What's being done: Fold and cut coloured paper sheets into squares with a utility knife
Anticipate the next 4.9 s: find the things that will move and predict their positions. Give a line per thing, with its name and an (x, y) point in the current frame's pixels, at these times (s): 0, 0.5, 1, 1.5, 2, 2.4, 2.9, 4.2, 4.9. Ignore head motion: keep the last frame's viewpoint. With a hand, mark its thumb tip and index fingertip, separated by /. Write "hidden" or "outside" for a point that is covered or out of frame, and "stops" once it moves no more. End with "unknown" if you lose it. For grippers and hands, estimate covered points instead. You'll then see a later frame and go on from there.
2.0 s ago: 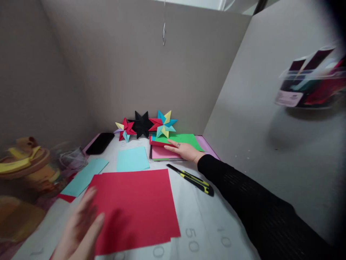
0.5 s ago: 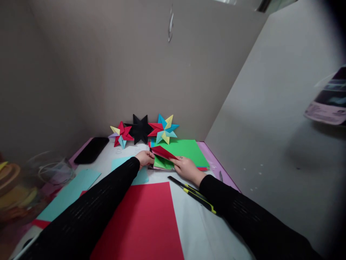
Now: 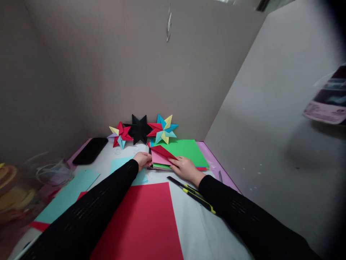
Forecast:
left hand: (157, 158)/(154, 158) (158, 158)/(155, 159) (156, 156)/(153, 156) (155, 157)/(155, 154) (154, 158)/(154, 154) (157, 156)/(157, 153) (156, 158)/(158, 152) (156, 158)/(150, 148) (156, 161)/(155, 151)

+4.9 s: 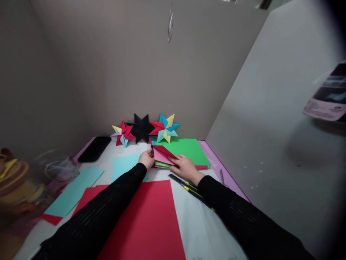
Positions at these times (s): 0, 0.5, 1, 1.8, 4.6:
left hand: (158, 159)/(156, 149) (158, 158)/(158, 148) (159, 158)/(154, 147) (157, 157)/(151, 150) (157, 169)/(153, 145)

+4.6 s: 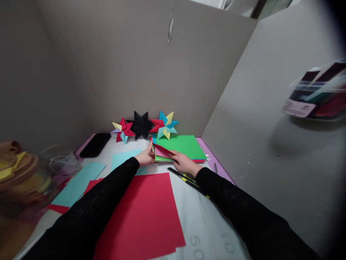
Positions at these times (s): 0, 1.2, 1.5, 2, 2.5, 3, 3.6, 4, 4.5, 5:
left hand: (158, 163)/(153, 141) (157, 146)/(146, 143) (157, 152)/(147, 145) (158, 161)/(149, 145) (156, 164)/(151, 144) (156, 164)/(151, 143) (157, 165)/(151, 144) (161, 159)/(147, 145) stops
right hand: (174, 162)/(166, 155) (166, 165)/(163, 155) (162, 162)/(161, 155) (174, 161)/(166, 143) (185, 158)/(180, 151) (200, 157)/(196, 156) (196, 158)/(190, 155) (167, 156)/(166, 156) (168, 160)/(167, 159) (168, 160)/(167, 159)

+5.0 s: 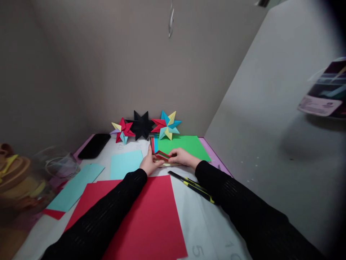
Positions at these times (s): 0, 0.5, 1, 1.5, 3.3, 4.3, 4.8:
stack of coloured paper: (180, 148) (180, 149) (180, 148) (180, 148) (182, 148) (189, 169) (205, 212)
orange paper sheet: hidden hidden hidden hidden (164, 164) (139, 197) (118, 224)
right hand: (169, 161)/(168, 160) (169, 161)/(168, 160) (169, 162)/(168, 159) (167, 162)/(166, 160) (174, 158)/(169, 154) (168, 174)/(168, 156) (169, 197)/(171, 204)

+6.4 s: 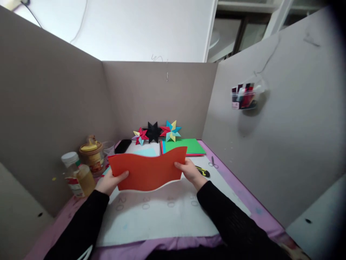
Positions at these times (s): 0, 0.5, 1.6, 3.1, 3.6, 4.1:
red paper sheet: (185, 152) hidden hidden (186, 150) (197, 156) (197, 156)
orange paper sheet: (149, 170) (155, 161) (147, 183) (128, 177) (130, 192) (144, 195)
left hand: (128, 173)/(128, 167) (124, 169)/(125, 167) (136, 174)/(128, 161) (118, 169)/(116, 168) (120, 180)/(117, 171) (127, 183)/(127, 174)
right hand: (176, 164)/(173, 161) (176, 162)/(175, 161) (166, 176)/(161, 165) (193, 160)/(193, 155) (192, 161)/(193, 151) (160, 189)/(153, 181)

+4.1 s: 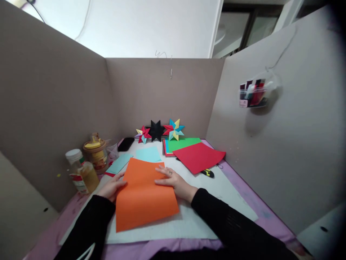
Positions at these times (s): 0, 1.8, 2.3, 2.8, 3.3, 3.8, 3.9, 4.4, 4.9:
orange paper sheet: (146, 194) (166, 161) (164, 152) (165, 158) (164, 171) stops
left hand: (129, 181)/(129, 172) (153, 163)/(146, 158) (151, 156)/(147, 157) (148, 156)/(148, 157) (147, 165)/(147, 163) (147, 165)/(146, 163) (147, 165)/(146, 163) stops
right hand: (163, 188)/(155, 180) (179, 156)/(180, 155) (174, 143)/(175, 143) unknown

